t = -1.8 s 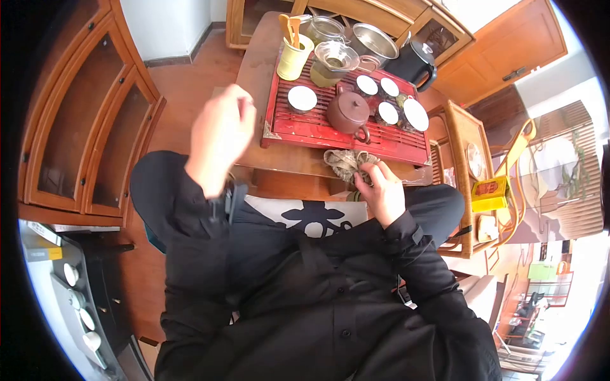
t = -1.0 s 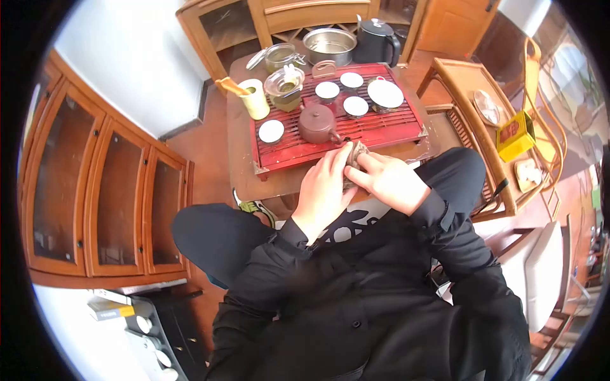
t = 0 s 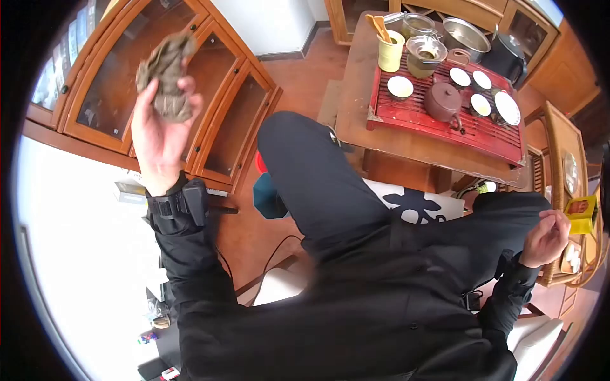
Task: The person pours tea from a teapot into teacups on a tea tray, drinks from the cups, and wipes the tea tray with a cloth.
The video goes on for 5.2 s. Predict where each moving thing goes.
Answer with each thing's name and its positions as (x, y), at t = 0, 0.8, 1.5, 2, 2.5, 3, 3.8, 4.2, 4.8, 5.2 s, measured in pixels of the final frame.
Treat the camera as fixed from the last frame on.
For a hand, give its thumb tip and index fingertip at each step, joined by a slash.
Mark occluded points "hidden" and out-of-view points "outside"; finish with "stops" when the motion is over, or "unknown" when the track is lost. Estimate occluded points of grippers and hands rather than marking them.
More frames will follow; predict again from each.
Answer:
brown cloth: (168, 76) (258, 193) (254, 188) (251, 186) (247, 187) (235, 190) (235, 190) (235, 187) (232, 175) (237, 175)
left hand: (154, 85)/(174, 56) (249, 184)/(255, 185) (246, 182)/(250, 182) (249, 184)/(252, 182) (239, 178)/(242, 177) (227, 194)/(227, 192) (239, 192)/(235, 192) (234, 185)/(235, 184) (225, 181)/(226, 166) (228, 177)/(228, 168)
right hand: (551, 216)/(561, 213) (551, 199)/(557, 194) (539, 177)/(544, 170) stops

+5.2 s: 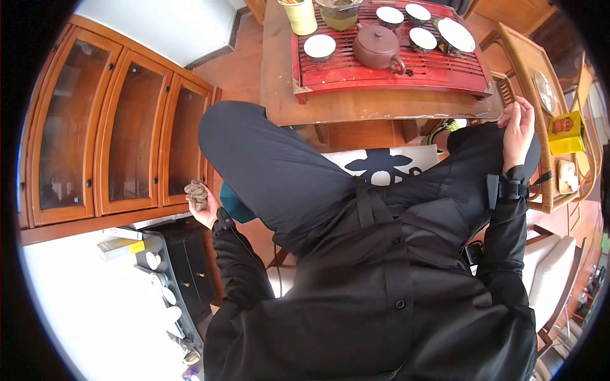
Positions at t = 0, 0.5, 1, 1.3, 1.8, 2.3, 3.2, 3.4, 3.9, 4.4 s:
brown cloth: (196, 194) (201, 196) (206, 196) (204, 197) (198, 195) (199, 199) (173, 187) (167, 181) (180, 81) (396, 108)
left hand: (188, 199)/(186, 190) (195, 199)/(192, 192) (193, 192)/(198, 192) (198, 192)/(202, 194) (191, 193)/(193, 184) (191, 196)/(191, 196) (161, 185)/(163, 179) (155, 178)/(159, 171) (179, 91)/(157, 70) (400, 114)/(380, 83)
right hand: (516, 103)/(514, 97) (516, 103)/(513, 98) (515, 104)/(511, 98) (514, 104)/(510, 99) (514, 104)/(510, 99) (515, 103)/(510, 99) (513, 104)/(509, 100) (512, 104)/(509, 101) (510, 105)/(507, 101) (409, 133)/(411, 99)

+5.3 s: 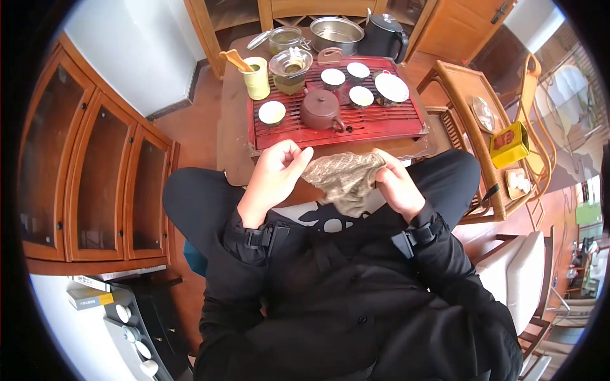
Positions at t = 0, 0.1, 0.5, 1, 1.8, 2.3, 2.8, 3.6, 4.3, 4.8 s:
brown cloth: (345, 178) (347, 183) (332, 170) (299, 167) (311, 164) (322, 167) (334, 166) (350, 166) (366, 163) (374, 160)
left hand: (309, 153)/(300, 165) (307, 155)/(297, 168) (297, 156)/(290, 170) (294, 153)/(289, 159) (311, 179)/(315, 158) (315, 181)/(322, 154) (324, 183)/(331, 155) (326, 185)/(329, 161) stops
right hand: (372, 174)/(363, 167) (374, 176)/(366, 168) (350, 168)/(352, 159) (315, 185)/(298, 170) (337, 180)/(320, 158) (347, 177)/(329, 156) (359, 172)/(339, 154) (379, 165)/(352, 148) (392, 158)/(369, 148) (400, 155)/(377, 146)

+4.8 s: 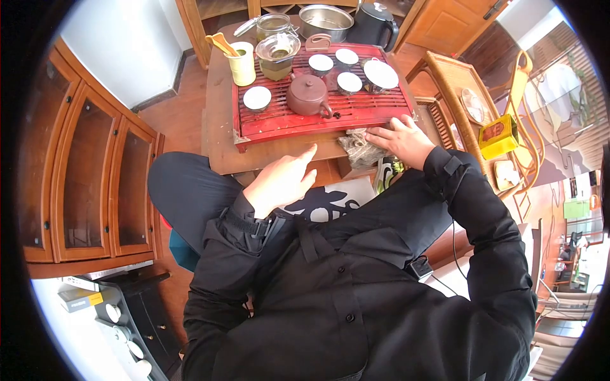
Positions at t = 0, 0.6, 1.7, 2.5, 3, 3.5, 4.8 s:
brown cloth: (362, 148) (367, 148) (397, 144) (417, 133) (420, 90) (415, 111) (408, 131)
left hand: (312, 173)/(311, 149) (313, 174)/(313, 145) (317, 166)/(316, 143) (312, 166)/(314, 140) (313, 168)/(312, 145) (316, 169)/(319, 144) (317, 167)/(326, 137)
right hand: (389, 143)/(365, 133) (392, 147)/(371, 132) (422, 148)/(408, 139) (422, 115)/(414, 109) (432, 87)/(433, 83) (416, 116)/(421, 108) (403, 136)/(411, 131)

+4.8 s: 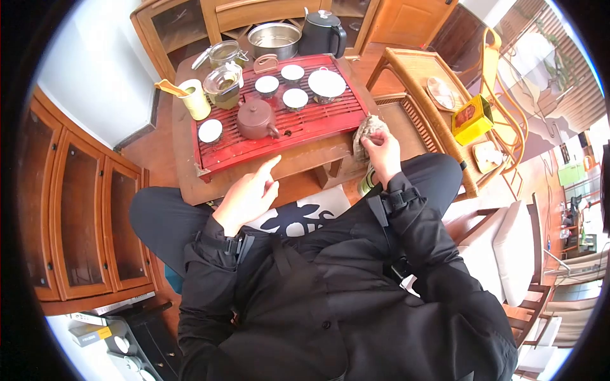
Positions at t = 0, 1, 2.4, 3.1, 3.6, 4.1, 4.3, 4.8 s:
brown cloth: (368, 133) (351, 144) (311, 151) (288, 156) (281, 158) (279, 158) (295, 152) (294, 163)
left hand: (274, 187)/(278, 157) (276, 191)/(281, 165) (272, 192)/(273, 173) (252, 181)/(252, 167) (252, 180)/(254, 169) (258, 177)/(264, 171) (263, 179)/(268, 172) (283, 184)/(279, 161)
right hand: (363, 139)/(371, 133) (347, 164)/(335, 142) (295, 173)/(294, 164) (279, 183)/(274, 175) (278, 188)/(272, 180) (299, 168)/(289, 162) (306, 162)/(300, 153) (309, 164)/(307, 152)

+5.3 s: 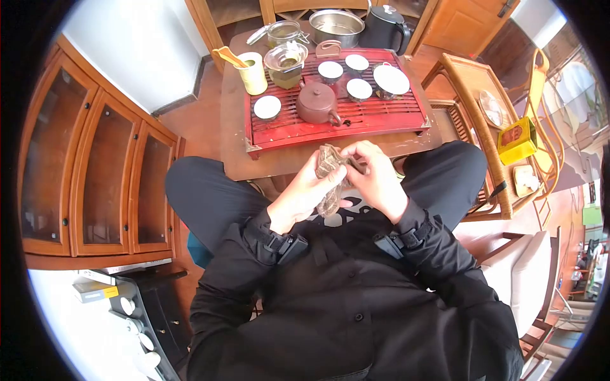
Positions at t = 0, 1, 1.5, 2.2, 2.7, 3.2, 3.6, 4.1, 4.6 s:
brown cloth: (331, 176) (173, 246) (183, 255) (176, 253) (173, 253) (176, 248) (174, 252) (172, 250) (168, 248)
left hand: (341, 168)/(341, 151) (166, 239)/(161, 235) (171, 251)/(176, 251) (163, 250)/(168, 251) (161, 251)/(166, 251) (170, 243)/(174, 246) (171, 247)/(171, 247) stops
right hand: (343, 170)/(343, 158) (422, 140)/(425, 122) (431, 139)/(433, 126) (432, 139)/(433, 126) (432, 139)/(433, 126) (432, 140)/(432, 126) stops

